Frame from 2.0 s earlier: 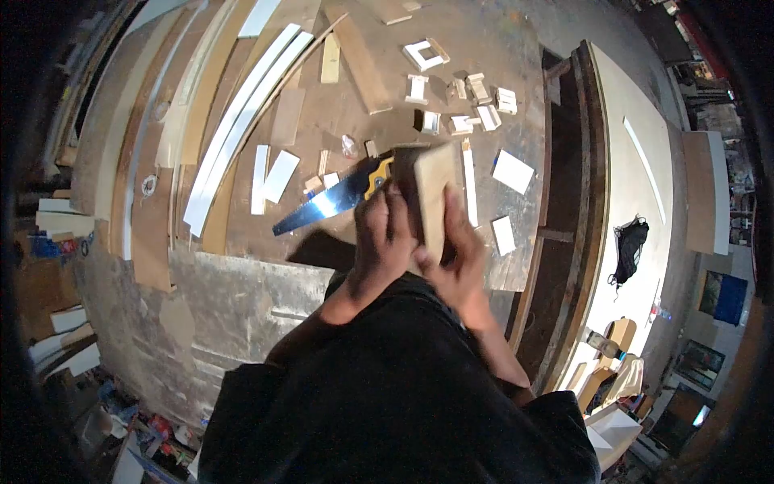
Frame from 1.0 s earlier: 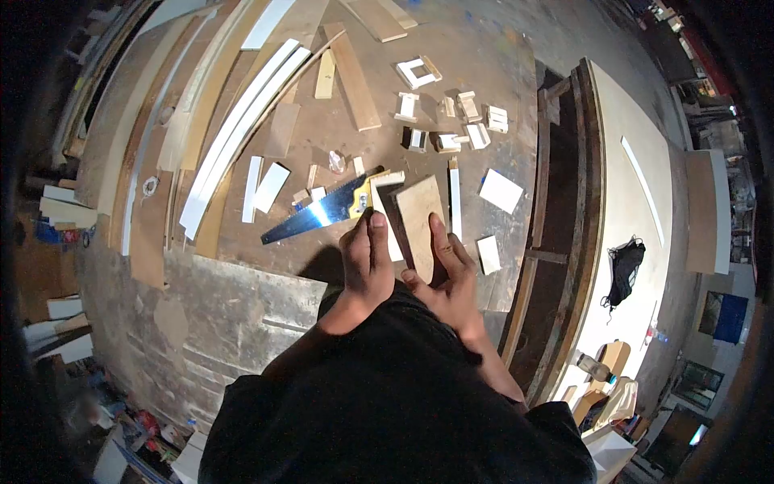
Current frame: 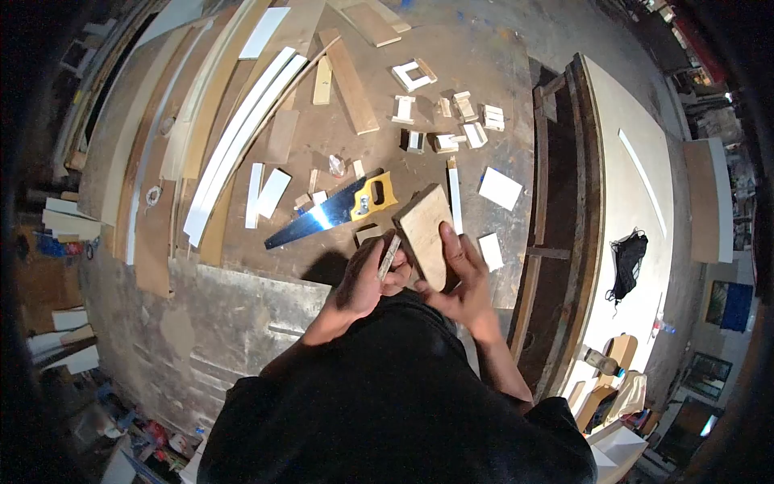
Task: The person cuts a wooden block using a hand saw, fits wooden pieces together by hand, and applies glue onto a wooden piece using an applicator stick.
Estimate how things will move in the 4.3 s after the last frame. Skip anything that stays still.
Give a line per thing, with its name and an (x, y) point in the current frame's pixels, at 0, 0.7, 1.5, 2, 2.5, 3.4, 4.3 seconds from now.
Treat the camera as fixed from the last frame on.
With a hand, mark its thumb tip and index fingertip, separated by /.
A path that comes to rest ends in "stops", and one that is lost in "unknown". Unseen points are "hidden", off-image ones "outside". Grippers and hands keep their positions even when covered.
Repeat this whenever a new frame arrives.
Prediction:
wooden sanding block: (424, 234) (442, 219) (433, 236) (485, 210) (448, 259) (340, 276) (367, 290)
thin white-faced plywood piece: (389, 257) (406, 247) (405, 227) (411, 245) (379, 266) (305, 216) (312, 225)
left hand: (387, 233)/(397, 259) (397, 238)/(399, 256) (397, 234)/(393, 238) (400, 259)/(380, 257) (378, 275)/(367, 261) (287, 223)/(310, 218) (288, 225)/(309, 218)
right hand: (419, 281)/(447, 217) (421, 268)/(460, 204) (421, 283)/(446, 215) (476, 255)/(499, 194) (447, 313)/(465, 245) (329, 332)/(356, 261) (351, 341)/(383, 281)

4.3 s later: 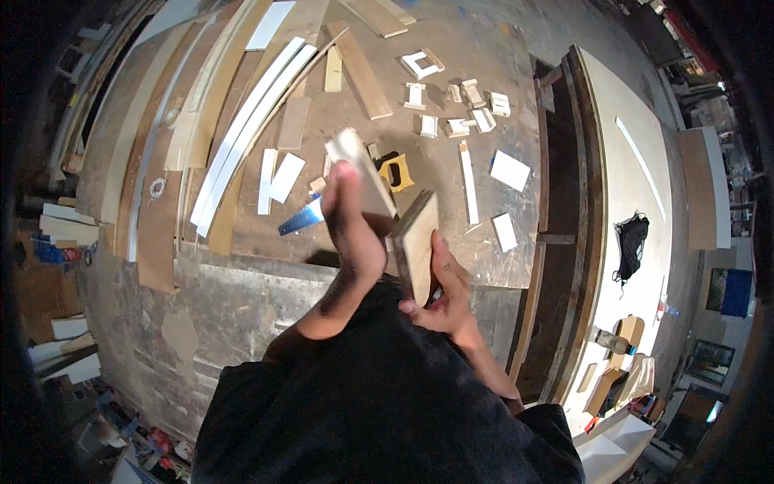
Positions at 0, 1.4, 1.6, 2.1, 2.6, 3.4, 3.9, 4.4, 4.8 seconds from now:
wooden sanding block: (415, 246) (470, 233) (456, 233) (475, 212) (418, 230) (413, 224) (408, 221) (432, 203) (467, 206)
thin white-faced plywood piece: (363, 175) (407, 230) (403, 233) (385, 221) (372, 197) (377, 204) (375, 202) (398, 254) (380, 214)
left hand: (340, 173)/(357, 171) (415, 239)/(403, 228) (406, 240)/(395, 231) (390, 231)/(379, 216) (382, 215)/(370, 180) (370, 191)/(366, 161) (360, 182)/(354, 150) (397, 206)/(412, 196) (370, 185)/(371, 182)
right hand: (398, 304)/(433, 235) (482, 292)/(479, 229) (462, 288)/(458, 226) (475, 270)/(490, 202) (422, 294)/(438, 222) (404, 288)/(435, 209) (395, 287)/(436, 198) (422, 262)/(457, 182) (453, 256)/(484, 196)

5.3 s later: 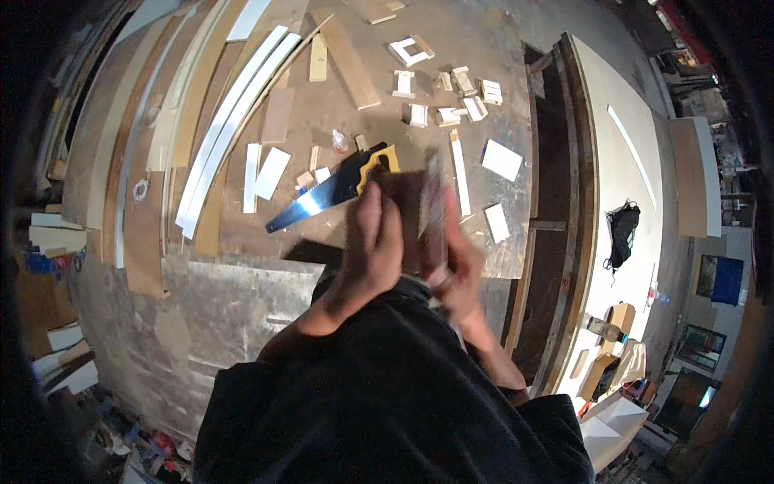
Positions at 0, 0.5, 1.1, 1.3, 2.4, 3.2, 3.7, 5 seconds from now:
wooden sanding block: (433, 218) (436, 207) (424, 196) (453, 170) (430, 200) stops
thin white-faced plywood piece: (405, 212) (397, 235) (377, 234) (370, 216) (405, 229) (453, 230) (460, 223) (469, 224)
thick plywood block: (374, 206) (374, 206) (374, 206) (374, 206) (374, 206) (413, 227) (432, 232) (437, 230)
left hand: (394, 199)/(385, 169) (390, 185)/(414, 193) (379, 205)/(384, 220) (355, 187)/(368, 187) (392, 227)/(398, 232) (410, 250)/(412, 199) (432, 259)/(432, 204) (445, 269)/(429, 186)
right hand: (426, 267)/(452, 193) (430, 241)/(467, 173) (423, 248)/(440, 178) (439, 206)/(466, 163) (414, 249)/(407, 207) (456, 257)/(458, 207) (468, 257)/(459, 196) (490, 256)/(468, 202)

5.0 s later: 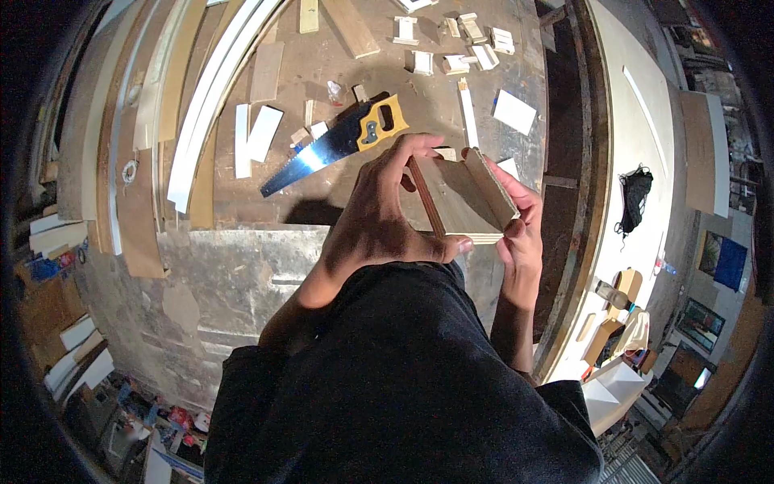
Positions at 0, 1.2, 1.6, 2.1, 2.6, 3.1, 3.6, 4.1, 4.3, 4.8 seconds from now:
thin white-faced plywood piece: (490, 189) (484, 207) (476, 201) (468, 194) (471, 192) (471, 185) (476, 178) (471, 172) (467, 169) (465, 166)
thick plywood block: (453, 200) (442, 221) (435, 214) (429, 209) (433, 209) (432, 200) (439, 192) (435, 184) stops
left hand: (463, 245)/(443, 143) (449, 268)/(431, 163) (444, 261)/(424, 158) (432, 253)/(419, 168) (435, 250)/(421, 166) (435, 241)/(422, 154) (443, 232)/(428, 146) (438, 224)/(423, 144) (438, 219)/(422, 142) (441, 213)/(427, 149)
right hand: (516, 232)/(487, 161) (508, 252)/(482, 176) (503, 245)/(474, 172) (497, 228)/(469, 168) (499, 223)/(471, 167) (500, 218)/(468, 161) (508, 207)/(475, 156) (503, 197)/(470, 152) (499, 192)/(465, 150) (486, 181)/(467, 148)

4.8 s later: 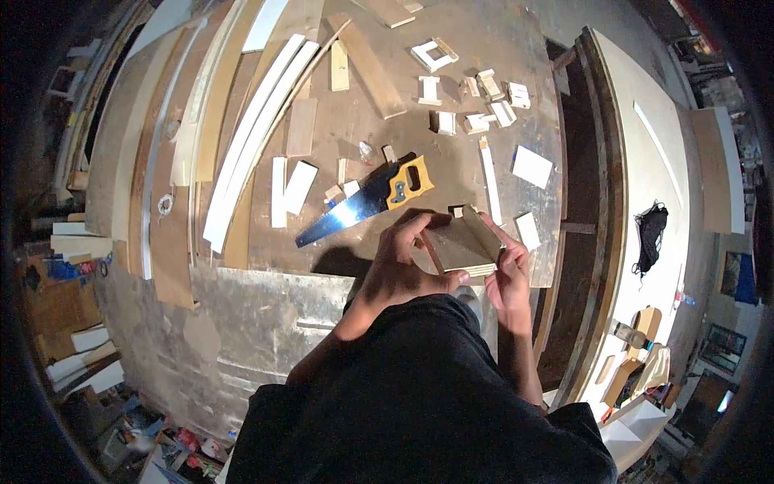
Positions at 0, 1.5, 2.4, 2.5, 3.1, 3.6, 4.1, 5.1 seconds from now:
thin white-faced plywood piece: (483, 235) (477, 214) (487, 227) (488, 228) (494, 234) (496, 244) (488, 238) (486, 242)
thick plywood block: (456, 248) (447, 223) (460, 239) (462, 239) (464, 250) (464, 261) (455, 257) (453, 259)
left hand: (460, 278)/(450, 221) (462, 259)/(439, 185) (472, 267)/(447, 195) (471, 269)/(448, 194) (478, 281)/(450, 193) (481, 289)/(456, 200) (472, 288)/(440, 197) (468, 287)/(439, 202)
right hand: (499, 248)/(484, 217) (500, 233)/(476, 198) unknown

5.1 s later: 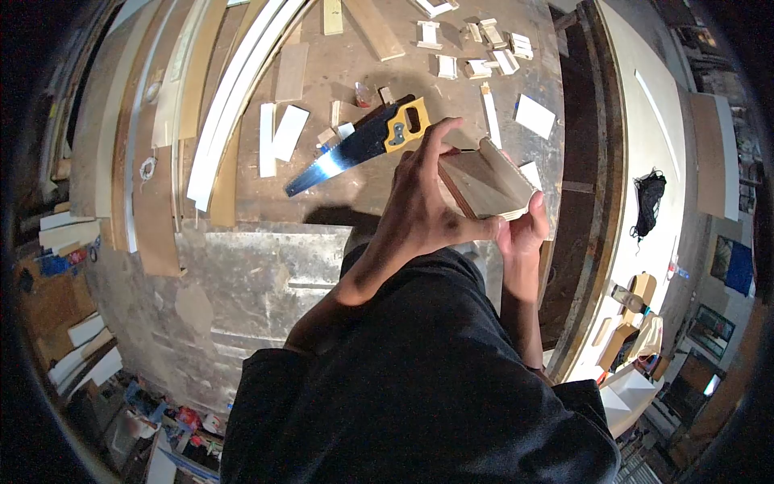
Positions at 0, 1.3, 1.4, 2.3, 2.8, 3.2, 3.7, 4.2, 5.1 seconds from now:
thin white-faced plywood piece: (508, 173) (509, 168) (509, 167) (503, 153) (479, 143) (475, 140) (472, 146) (492, 156) (468, 142)
thick plywood block: (478, 185) (479, 178) (479, 177) (484, 154) (455, 143) (450, 139) (452, 151) (417, 181) (414, 164)
left hand: (493, 219)/(461, 120) (492, 216)/(462, 117) (492, 213)/(460, 115) (494, 197)/(457, 104) (468, 177)/(438, 110) (463, 171)/(436, 109) (454, 182)/(433, 129) (412, 205)/(410, 168) (136, 251)/(126, 237)
right hand: (545, 194)/(500, 156) (545, 190)/(503, 154) (544, 188)/(502, 151) (531, 168)/(499, 138) (506, 149)/(482, 136) (498, 145)/(473, 133) (489, 151)/(471, 137) (538, 151)/(484, 138) (518, 134)/(455, 124)

